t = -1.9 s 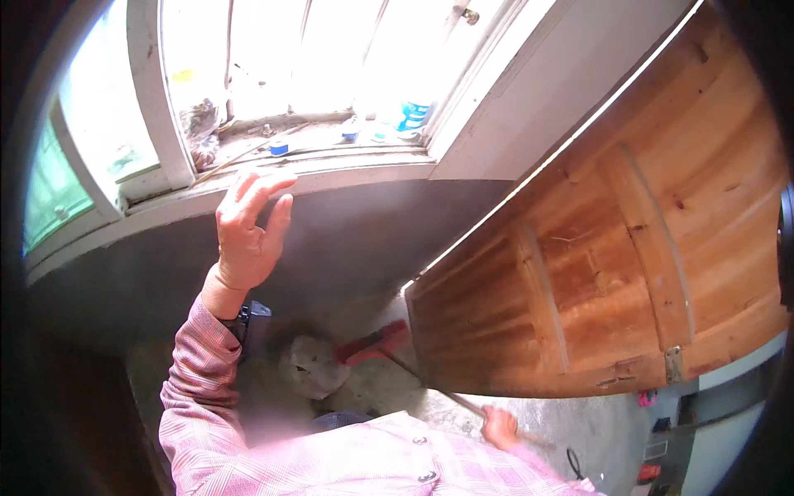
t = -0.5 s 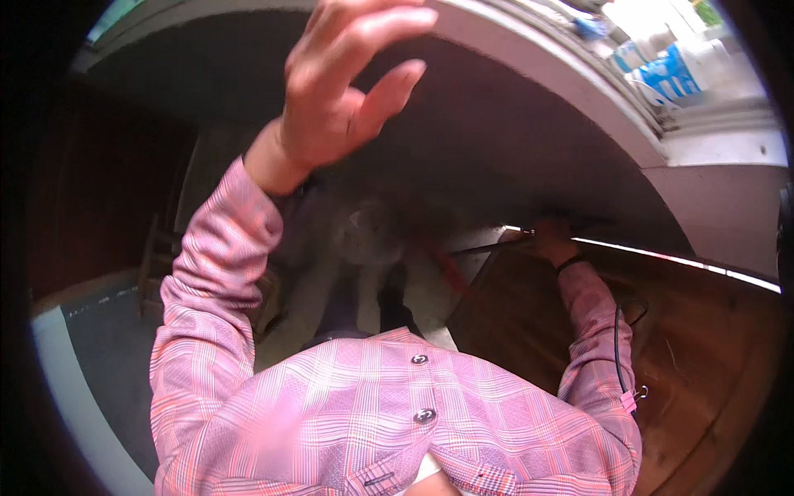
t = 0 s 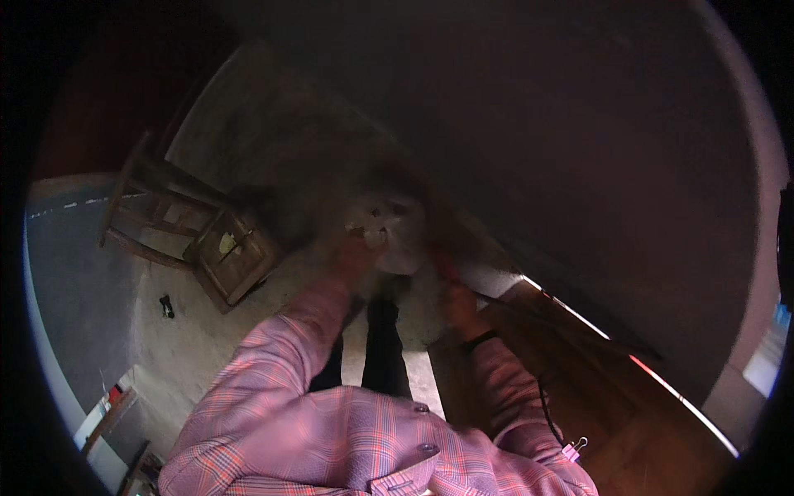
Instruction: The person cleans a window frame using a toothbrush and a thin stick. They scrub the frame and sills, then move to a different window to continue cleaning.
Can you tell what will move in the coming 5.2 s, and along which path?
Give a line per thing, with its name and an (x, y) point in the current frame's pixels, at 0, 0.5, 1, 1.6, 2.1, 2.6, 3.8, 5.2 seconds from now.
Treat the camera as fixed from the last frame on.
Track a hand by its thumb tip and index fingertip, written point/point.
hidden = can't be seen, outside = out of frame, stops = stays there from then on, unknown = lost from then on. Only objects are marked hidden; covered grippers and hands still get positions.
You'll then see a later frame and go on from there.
bin lined with a white plastic bag: (387, 232) (388, 233) (387, 235) (378, 227) (338, 171) (360, 187) stops
blue and white scrub brush: (756, 185) (756, 185) (756, 185) (756, 185) (756, 185) (756, 185) hidden (764, 344)
left hand: (387, 249)/(363, 228) (390, 237)/(381, 236) (377, 240)/(380, 238) (355, 231)/(356, 218) (319, 177)/(321, 166) (659, 158)/(715, 188) unknown
right hand: (439, 294)/(442, 281) (420, 321)/(419, 308) (418, 329)/(418, 318) (429, 338)/(428, 331) (444, 352)/(447, 344) (500, 352)/(504, 344) unknown

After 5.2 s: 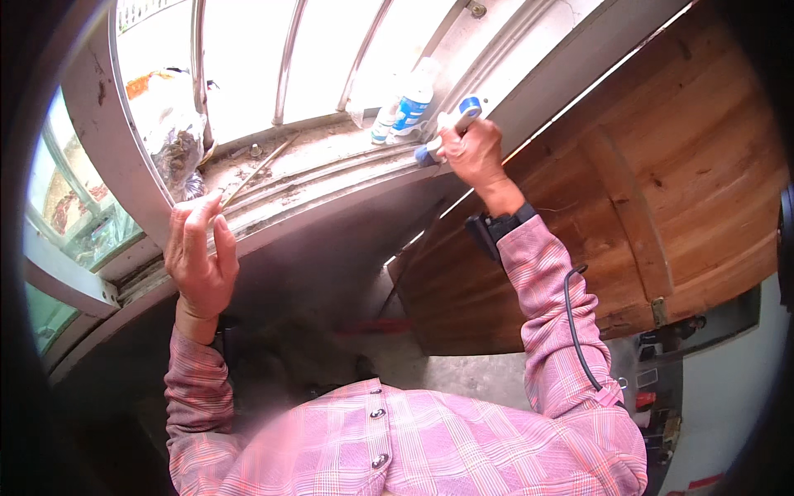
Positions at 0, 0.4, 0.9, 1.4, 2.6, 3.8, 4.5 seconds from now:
blue and white scrub brush: (449, 131) (421, 128) (403, 123) (408, 117) (396, 116) (448, 99) (425, 127)
left hand: (215, 217)/(215, 195) (218, 213)/(221, 192) (206, 203)/(215, 181) (203, 204)/(214, 182) (220, 205)/(229, 182) unknown
right hand: (438, 123)/(445, 133) (409, 126)/(416, 132) (394, 128)/(401, 127) (393, 121)/(400, 121) (380, 118)/(385, 130) (407, 124)/(404, 127) (407, 127)/(404, 135)

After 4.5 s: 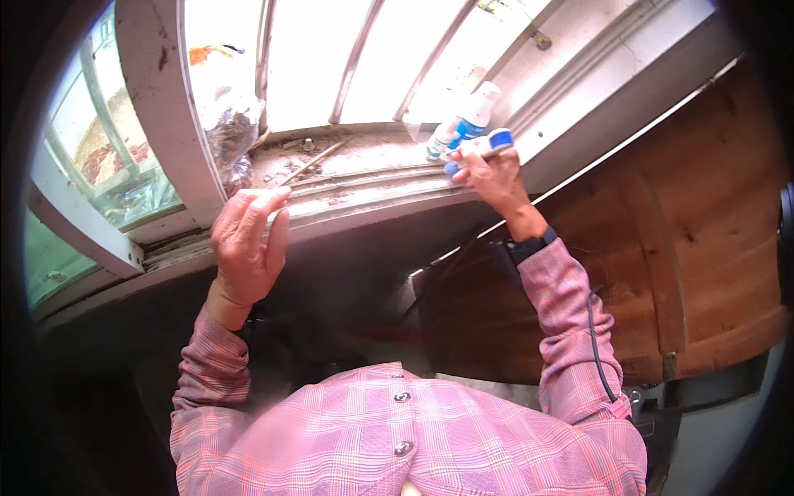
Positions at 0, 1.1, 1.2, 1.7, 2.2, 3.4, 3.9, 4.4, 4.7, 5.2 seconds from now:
blue and white scrub brush: (478, 150) (354, 165) (379, 160) (375, 132) (366, 139) (448, 136) (482, 149) (464, 148) (440, 155) (421, 150)
left hand: (281, 209)/(283, 193) (274, 216)/(274, 205) (273, 214)/(274, 204) (222, 217)/(225, 208) (226, 208)/(228, 199) (232, 207)/(234, 198) (233, 212)/(232, 204) (255, 212)/(256, 195) (257, 208)/(245, 201) (240, 196)/(235, 197)
right hand: (461, 147)/(456, 155) (321, 168)/(320, 170) (351, 163)/(350, 168) (344, 140)/(346, 139) (340, 141)/(343, 151) (429, 131)/(426, 135) (469, 150)/(478, 155) (448, 147)/(449, 144) (426, 154)/(423, 155) (402, 148)/(401, 161)

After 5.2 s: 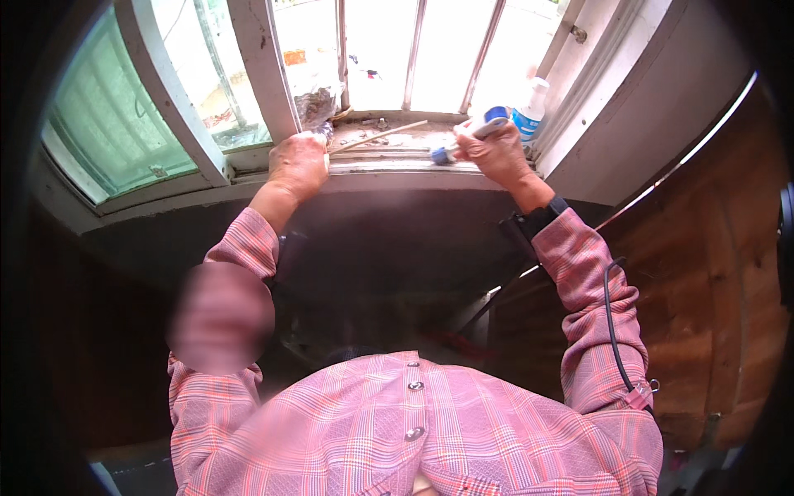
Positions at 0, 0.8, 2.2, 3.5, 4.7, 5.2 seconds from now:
blue and white scrub brush: (474, 135) (415, 121) (422, 106) (396, 111) (428, 94) (452, 114)
thin wooden stick: (372, 138) (357, 104) (337, 95) (346, 86) (341, 87) (351, 82)
left hand: (320, 154)/(318, 155) (310, 155)/(307, 152) (316, 155)/(310, 152) (310, 152)/(306, 148) stops
right hand: (455, 131)/(456, 144) (392, 127)/(392, 123) (409, 113)/(410, 113) (382, 122)/(378, 121) (423, 105)/(435, 111) (437, 125)/(445, 130)

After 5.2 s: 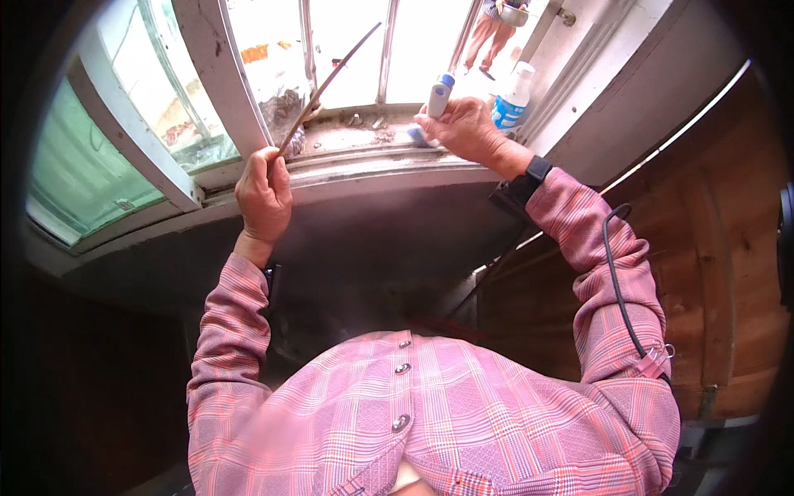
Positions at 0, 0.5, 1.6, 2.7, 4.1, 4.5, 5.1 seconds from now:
blue and white scrub brush: (433, 107) (471, 100) (333, 128) (222, 165) (374, 134) (385, 111) (358, 118)
thin wooden stick: (325, 84) (315, 84) (264, 86) (170, 184) (376, 72) (275, 31) (324, 79)
left hand: (281, 157)/(277, 154) (276, 158)/(273, 156) (233, 172)/(230, 169) (186, 275)/(184, 266) (262, 77)/(273, 65) (266, 59)/(273, 54) (279, 150)/(288, 156)
right hand: (417, 120)/(426, 124) (451, 114)/(451, 115) (317, 149)/(312, 146) (212, 181)/(225, 171) (351, 144)/(347, 139) (362, 121)/(358, 118) (341, 127)/(349, 130)

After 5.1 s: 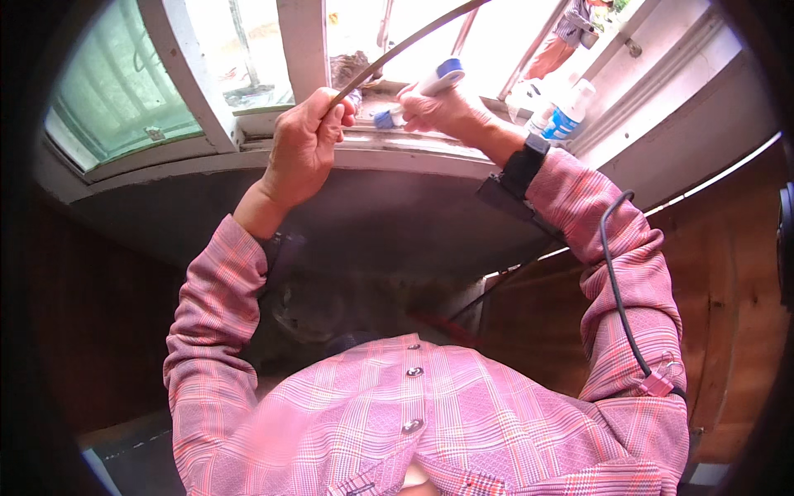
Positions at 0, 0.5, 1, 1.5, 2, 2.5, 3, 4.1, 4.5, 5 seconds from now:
blue and white scrub brush: (419, 94) (461, 113) (509, 111) (509, 118) (550, 104) (479, 81) (469, 93) (503, 102) (521, 120) (507, 108)
thin wooden stick: (403, 45) (391, 49) (410, 46) (426, 51) (435, 53) (435, 44) (444, 45) (448, 56) (453, 67) (450, 63)
left hand: (341, 103)/(348, 112) (356, 104)/(360, 108) (358, 102)/(362, 107) (362, 106)/(364, 110) (369, 107)/(371, 111) (368, 107)/(370, 108) (369, 109)/(374, 106) (375, 115)/(374, 111) (379, 115)/(382, 105) (379, 115)/(380, 105)
right hand: (402, 99)/(408, 104) (438, 117)/(437, 119) (488, 107)/(485, 114) (490, 117)/(491, 132) (528, 106)/(530, 122) (456, 88)/(454, 78) (450, 96)/(448, 97) (479, 110)/(475, 105) (507, 121)/(515, 127) (494, 112)/(499, 108)

